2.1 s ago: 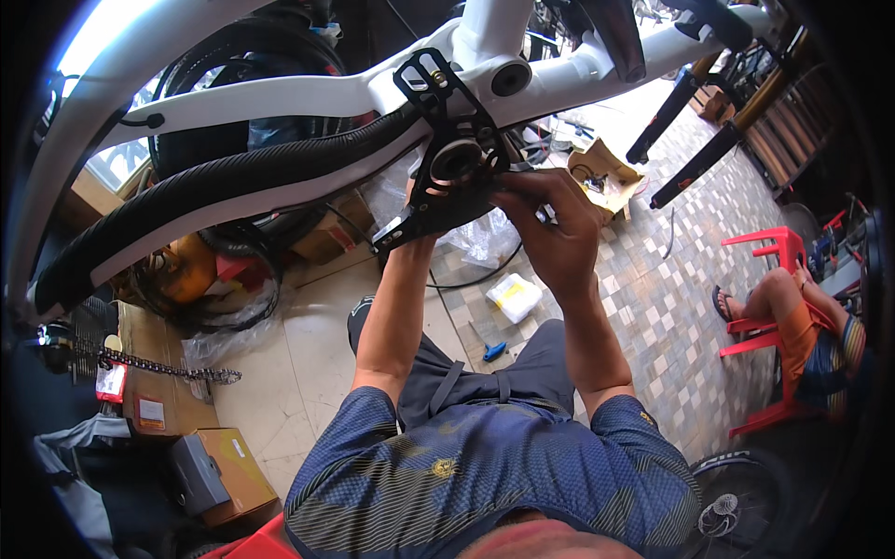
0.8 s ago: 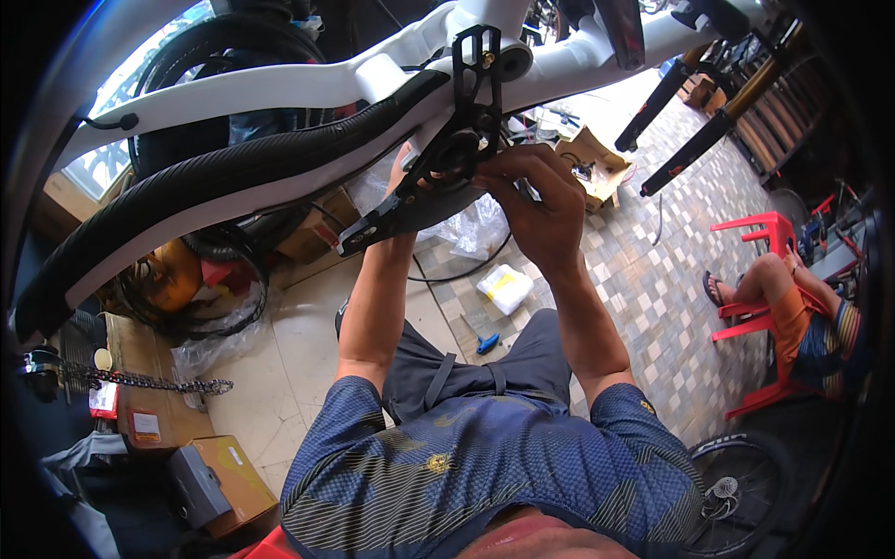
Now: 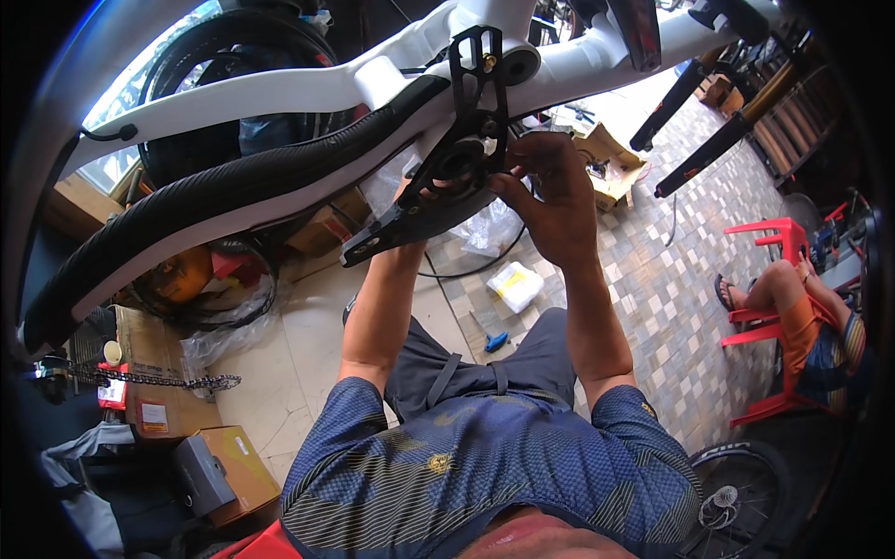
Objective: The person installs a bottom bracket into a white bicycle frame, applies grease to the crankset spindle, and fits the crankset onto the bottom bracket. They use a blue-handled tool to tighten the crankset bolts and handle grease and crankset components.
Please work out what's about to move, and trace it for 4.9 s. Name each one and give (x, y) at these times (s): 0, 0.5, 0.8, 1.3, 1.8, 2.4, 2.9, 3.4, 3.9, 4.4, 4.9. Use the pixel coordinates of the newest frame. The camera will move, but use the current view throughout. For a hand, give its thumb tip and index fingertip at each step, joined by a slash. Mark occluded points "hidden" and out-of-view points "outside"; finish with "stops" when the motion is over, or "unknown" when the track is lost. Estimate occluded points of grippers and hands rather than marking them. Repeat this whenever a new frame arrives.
left hand: (469, 163)/(474, 129) (475, 166)/(475, 131) (473, 168)/(471, 133) (456, 157)/(459, 120) (413, 175)/(447, 141) (458, 202)/(444, 176) (458, 193)/(442, 167) stops
right hand: (489, 185)/(515, 140) (488, 175)/(491, 150) (487, 182)/(491, 155) (479, 188)/(484, 161) (481, 182)/(490, 161) (477, 176)/(484, 155) (481, 171)/(506, 137) (475, 179)/(488, 165) stops

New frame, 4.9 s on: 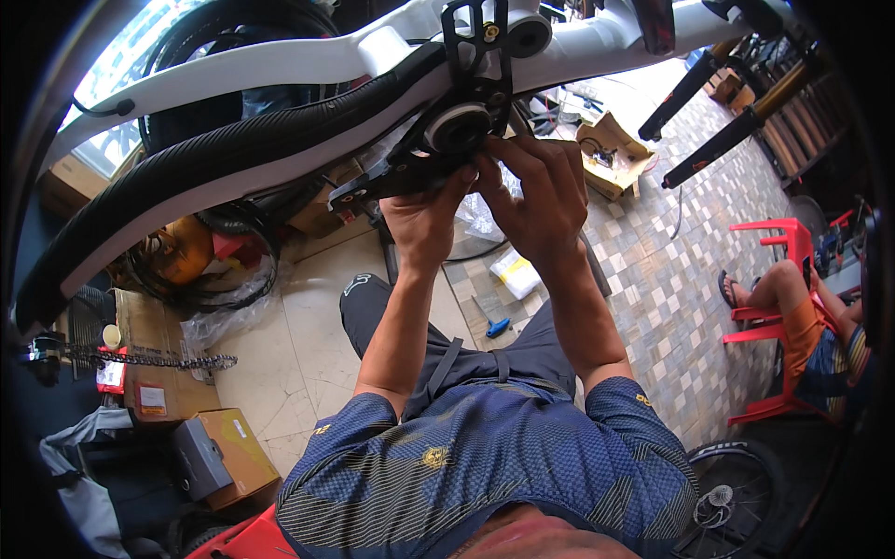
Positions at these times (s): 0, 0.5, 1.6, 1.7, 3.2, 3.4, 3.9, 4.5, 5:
black chain guide with bash guard: (453, 129) (452, 130) (452, 134) (452, 137) (415, 131) stops
left hand: (467, 173)/(449, 148) (465, 172)/(448, 149) (467, 175)/(450, 158) (467, 176)/(451, 159) (444, 183)/(424, 150) (446, 186)/(425, 150) (442, 181)/(422, 150) (447, 184)/(416, 144) (441, 185)/(411, 143)
right hand: (486, 159)/(496, 140) (485, 158)/(498, 141) (487, 160)/(498, 143) (488, 162)/(498, 145) (462, 172)/(482, 155) (464, 172)/(482, 154) (465, 174)/(482, 158) (466, 168)/(487, 150) (461, 172)/(486, 145)

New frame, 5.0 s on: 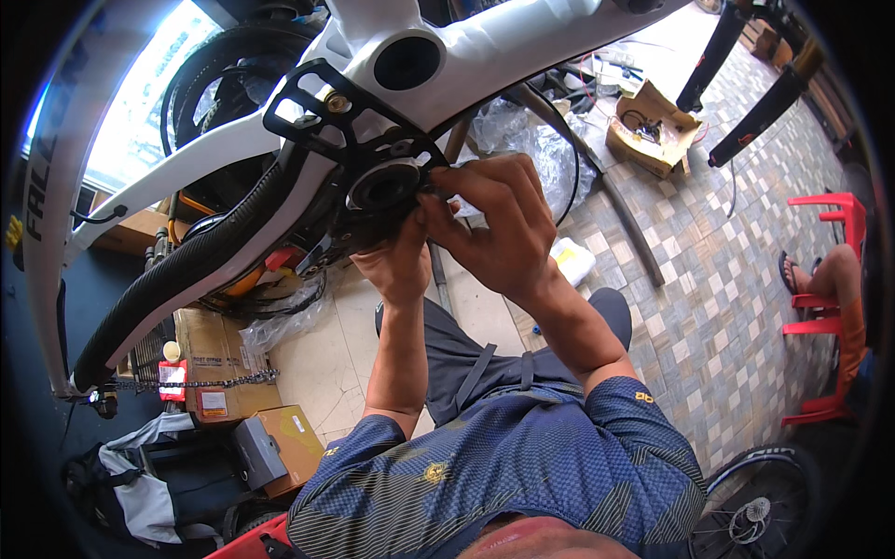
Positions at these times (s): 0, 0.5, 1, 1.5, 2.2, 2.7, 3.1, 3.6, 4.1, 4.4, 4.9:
black chain guide with bash guard: (378, 176) (382, 174) (383, 170) (388, 171) (392, 168) (395, 166) (396, 166) (401, 166) (404, 166) stops
left hand: (422, 215)/(380, 179) (422, 214)/(379, 183) (428, 213)/(387, 180) (431, 211)/(392, 179) (429, 211)/(396, 182) (433, 208)/(403, 181) (432, 208)/(402, 185) (434, 205)/(407, 189) (435, 205)/(409, 188) stops
right hand: (429, 207)/(443, 177) (429, 200)/(442, 179) (433, 198)/(443, 182) (436, 205)/(440, 183) (433, 196)/(444, 178) (436, 193)/(448, 179) (442, 198)/(443, 179) (444, 188)/(449, 173) stops

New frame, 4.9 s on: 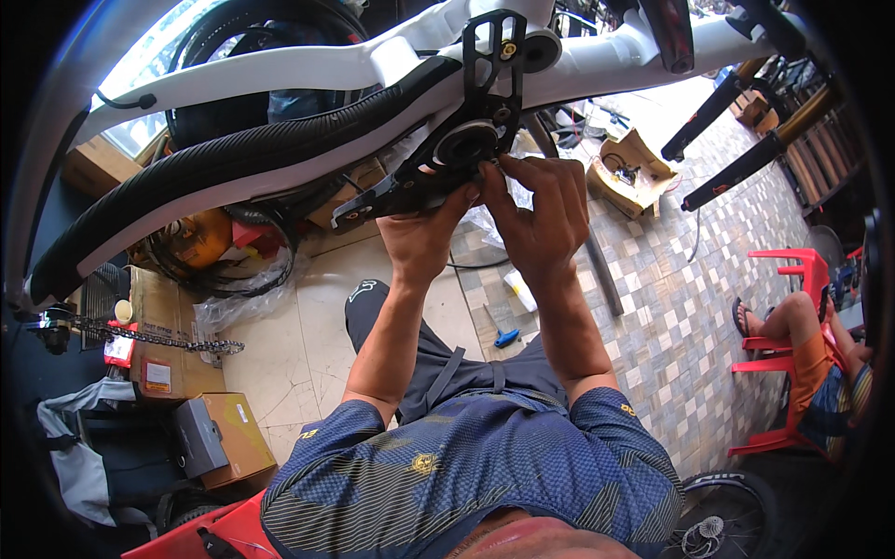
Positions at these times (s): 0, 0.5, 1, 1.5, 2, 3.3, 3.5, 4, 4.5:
left hand: (469, 189)/(454, 164) (469, 188)/(453, 163) (469, 188)/(453, 162) (469, 188)/(453, 163) (466, 186)/(452, 159) (382, 324)/(382, 329) (360, 347)/(365, 351) (382, 360)/(385, 364) (410, 352)/(411, 352)
right hand: (489, 168)/(509, 161) (490, 171)/(504, 159) (493, 169)/(508, 161) (492, 170)/(505, 156) (498, 166)/(510, 159) (532, 340)/(535, 330) (520, 341)/(528, 333) (522, 342)/(524, 337) (511, 336)/(515, 334)

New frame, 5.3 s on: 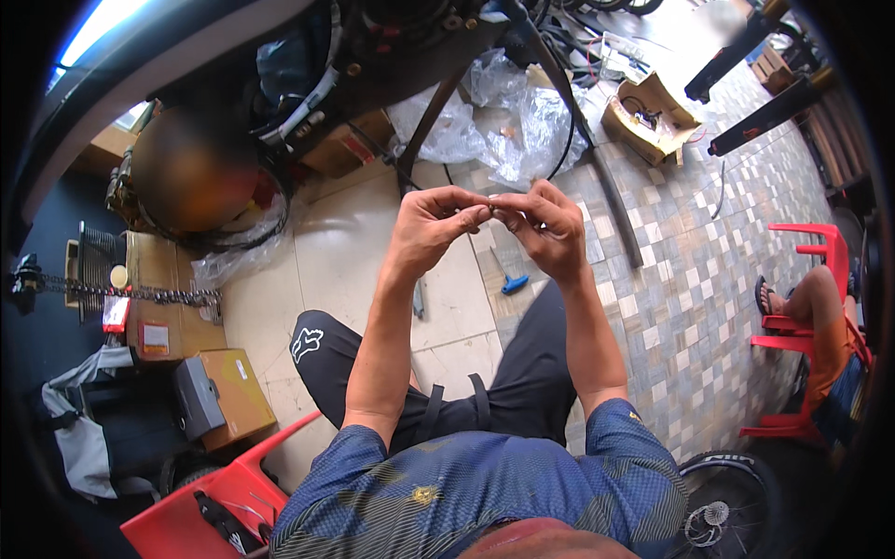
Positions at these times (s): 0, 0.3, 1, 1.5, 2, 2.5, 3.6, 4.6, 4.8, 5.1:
black chain guide with bash guard: (385, 53) (385, 53) (497, 40) (483, 32) (471, 17) (465, 20) (465, 7) (440, 11) (437, 10) (431, 2)
small mounting bolt: (492, 208) (465, 187) hidden hidden (429, 62) (425, 54) hidden hidden hidden hidden
left hand: (483, 211)/(488, 204) (460, 189)/(472, 185) (417, 98)/(438, 95) (415, 54)/(433, 49) (413, 47)/(435, 43) (411, 48)/(444, 34) (388, 30)/(429, 37) (281, 49)/(348, 21) (350, 91)/(357, 28) (372, 58)/(360, 33)
right hand: (501, 216)/(495, 198) (480, 196)/(471, 174) (535, 242)/(530, 231) (493, 130)/(490, 107) (439, 74)/(449, 50) (436, 60)/(450, 42) (429, 48)/(451, 39) (405, 47)/(428, 38) (400, 50)/(434, 37) (398, 41)/(453, 27)

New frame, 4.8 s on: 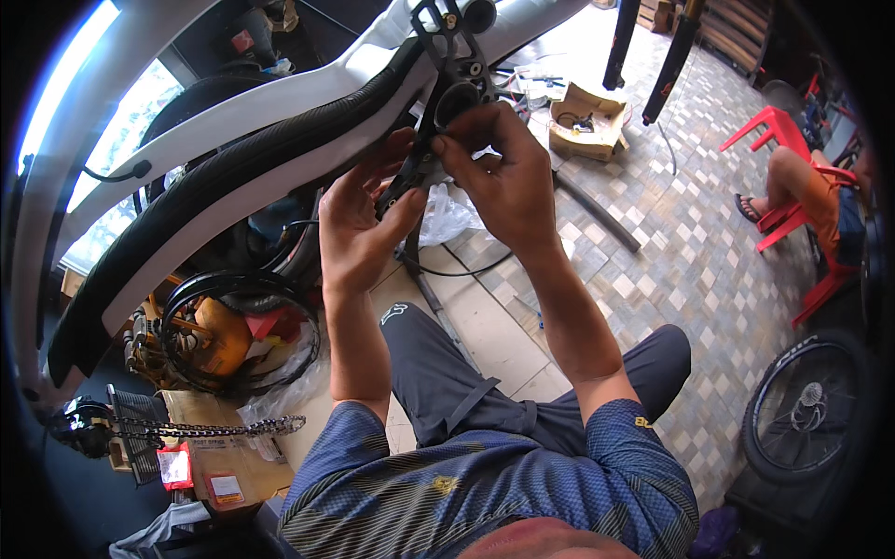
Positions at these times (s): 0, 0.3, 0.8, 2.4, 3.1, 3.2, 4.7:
black chain guide with bash guard: (447, 109) (437, 103) (415, 130) (457, 105) (461, 112) (462, 113) (462, 102)
blue T-handle hex wrench: (541, 319) (541, 319) (541, 319) (496, 221) (471, 267) (469, 268) (470, 252)
small mounting bolt: hidden hidden (408, 140) (449, 137) (443, 145) (444, 146) (439, 136)
left hand: (416, 185)/(400, 135) (415, 157)/(397, 140) (404, 150)/(385, 137) (438, 152)/(422, 133) (437, 158)/(422, 138) (437, 159)/(422, 139) (440, 152)/(419, 137)
right hand: (441, 145)/(459, 130) (437, 139)/(466, 119) (545, 213)/(547, 209) (556, 244)/(573, 205) (552, 279)/(582, 225) (549, 277)/(581, 221) (549, 258)/(602, 183)

